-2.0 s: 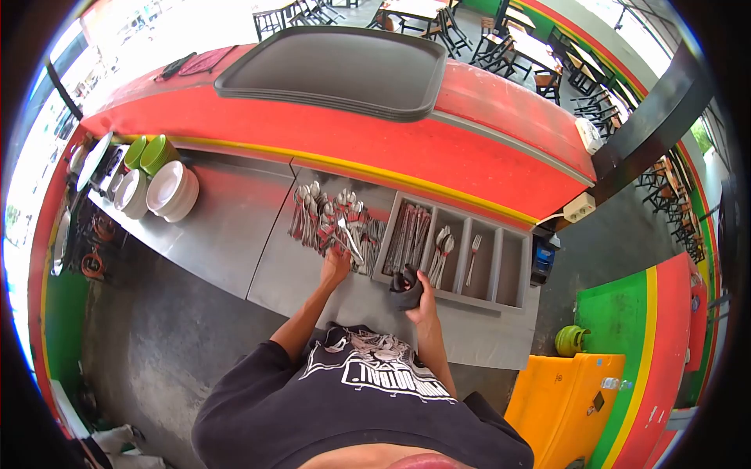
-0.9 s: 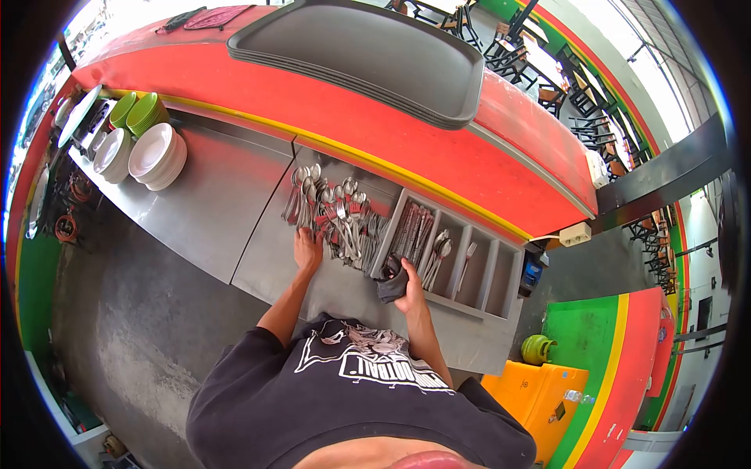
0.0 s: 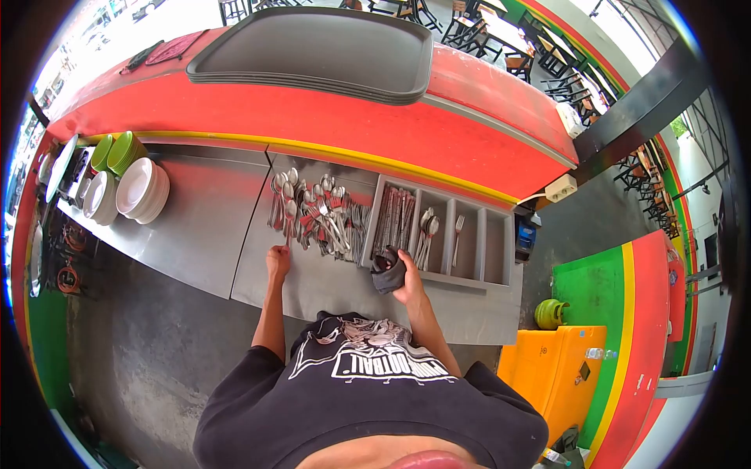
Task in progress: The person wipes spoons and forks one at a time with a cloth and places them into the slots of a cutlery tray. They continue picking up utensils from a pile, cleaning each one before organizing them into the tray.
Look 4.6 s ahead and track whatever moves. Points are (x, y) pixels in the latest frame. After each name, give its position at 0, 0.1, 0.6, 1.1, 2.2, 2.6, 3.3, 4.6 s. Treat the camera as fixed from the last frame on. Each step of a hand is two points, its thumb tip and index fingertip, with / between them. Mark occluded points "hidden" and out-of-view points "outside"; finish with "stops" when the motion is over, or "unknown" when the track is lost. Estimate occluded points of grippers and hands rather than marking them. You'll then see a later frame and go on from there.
dark grey and pink cloth: (387, 271) (386, 271) (391, 258) (421, 256) (422, 239) (427, 245) (433, 251) (468, 258)
metal spoon: (289, 224) (284, 225) (394, 220) (412, 257) (408, 262) (409, 262) (417, 250) (468, 260)
left hand: (285, 247)/(283, 250) (283, 247)/(285, 250) (379, 252)/(379, 253) (400, 272)/(397, 273) (392, 273)/(398, 275) (397, 278)/(394, 276) (399, 259)/(390, 262) (459, 265)/(449, 279)
right hand: (401, 251)/(390, 251) (403, 251)/(390, 250) (394, 248)/(390, 245) (424, 238)/(427, 238) (410, 240)/(425, 229) (425, 235)/(439, 230) (448, 232)/(447, 230) (475, 240)/(471, 244)

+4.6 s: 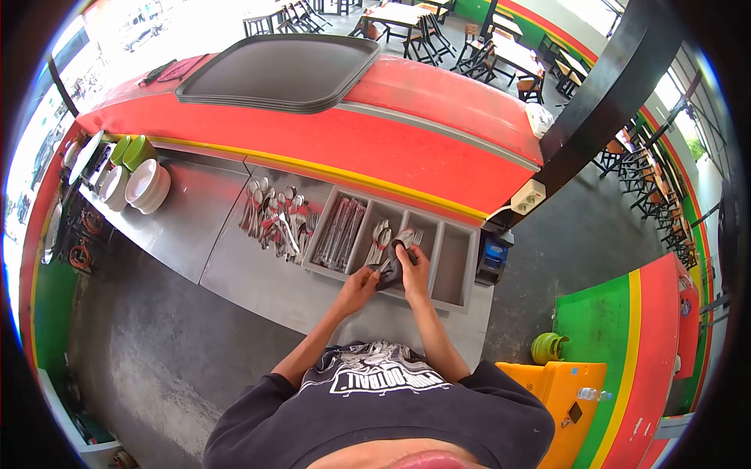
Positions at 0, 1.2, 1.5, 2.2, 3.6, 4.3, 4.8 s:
dark grey and pink cloth: (393, 265) (407, 268) (412, 269) (397, 280) (319, 274) (301, 269) (291, 236)
metal spoon: (385, 265) (388, 281) (384, 277) (370, 256) (370, 245) stops
metal fork: hidden hidden hidden hidden hidden (272, 236) (290, 244)
left hand: (377, 270)/(371, 285) (377, 288)/(378, 307) (370, 284)/(368, 291) (367, 265)/(369, 272) (287, 244)/(278, 244) (272, 244)/(273, 246) (289, 261)/(294, 249)
right hand: (400, 246)/(399, 251) (405, 257)/(415, 247) (416, 255)/(425, 248) (407, 267)/(410, 263) (316, 268)/(325, 264) (311, 270)/(321, 264) (290, 241)/(313, 228)

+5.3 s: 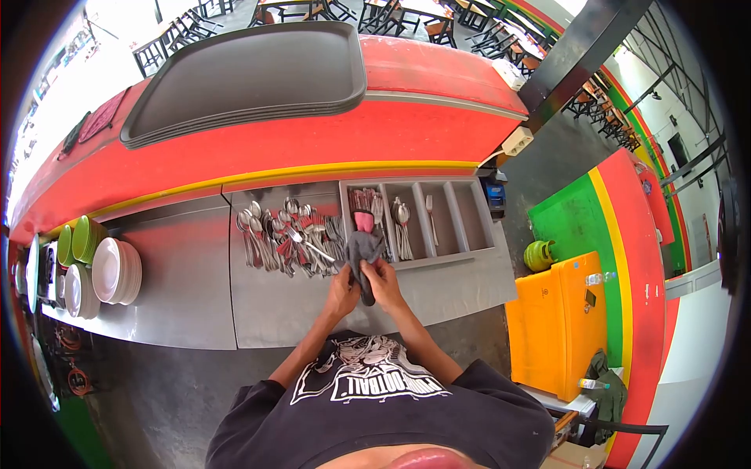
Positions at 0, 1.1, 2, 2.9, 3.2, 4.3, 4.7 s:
dark grey and pink cloth: (364, 253) (417, 237) (458, 273) (467, 238) (459, 259) (478, 262) (493, 261)
metal fork: (356, 264) (403, 261) (452, 274) (450, 269) (445, 239) (474, 275) (490, 277)
left hand: (355, 279)/(355, 271) (399, 282)/(391, 271) (452, 280)/(457, 288) (450, 286)/(453, 297) (448, 264)/(453, 277) (478, 277)/(469, 302) (489, 276)/(478, 298)
right hand: (363, 262)/(359, 264) (432, 218)/(418, 214) (459, 276)/(453, 277) (473, 224)/(464, 219) (467, 253)/(453, 255) (482, 247)/(476, 248) (502, 246)/(494, 246)

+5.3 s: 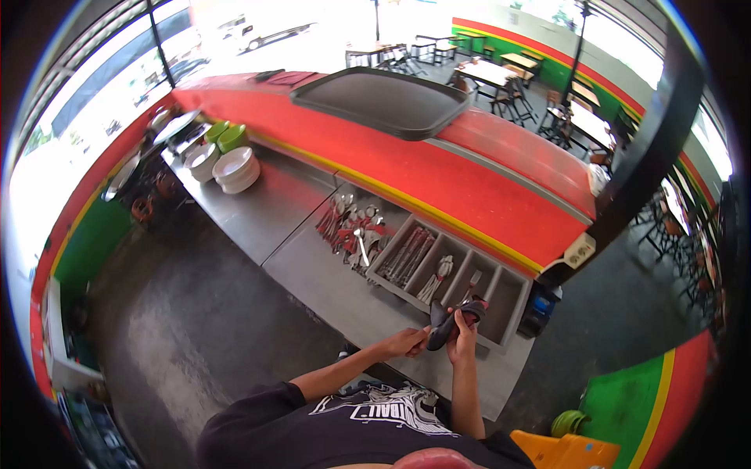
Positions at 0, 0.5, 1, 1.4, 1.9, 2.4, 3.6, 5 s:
dark grey and pink cloth: (452, 320) (435, 313) (452, 310) (474, 308) (462, 324) (482, 324) (388, 296) (357, 249)
metal fork: (437, 325) (422, 316) (427, 313) (424, 313) (444, 296) (460, 302) (458, 289) (458, 289)
shiny metal fork: (361, 246) (361, 246) (361, 246) (361, 246) (361, 246) (361, 246) (361, 246) (350, 267)
left hand: (430, 327)/(417, 348) (413, 320)/(408, 342) (414, 314)/(395, 330) (405, 313)/(394, 325) (430, 307)/(430, 317) (458, 307)/(455, 312) (350, 274)/(350, 279) (326, 260)/(325, 261)
right hand: (459, 312)/(459, 308) (441, 296)/(438, 294) (459, 295)/(456, 296) (469, 300)/(466, 305) (459, 314)/(456, 320) (480, 313)/(478, 322) (392, 293)/(390, 306) (364, 237)/(362, 241)

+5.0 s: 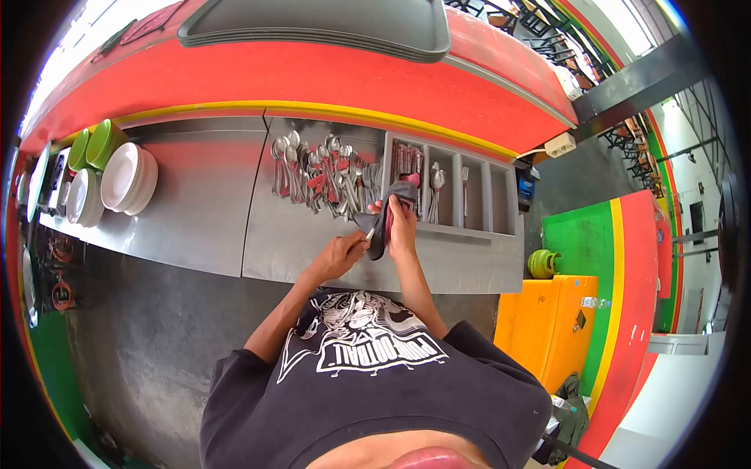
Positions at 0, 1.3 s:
dark grey and pink cloth: (390, 213) (409, 236)
shiny metal fork: (373, 230) (390, 242)
left hand: (366, 246)/(361, 246) (392, 245)/(383, 263)
right hand: (393, 197)/(387, 200) (408, 227)/(396, 229)

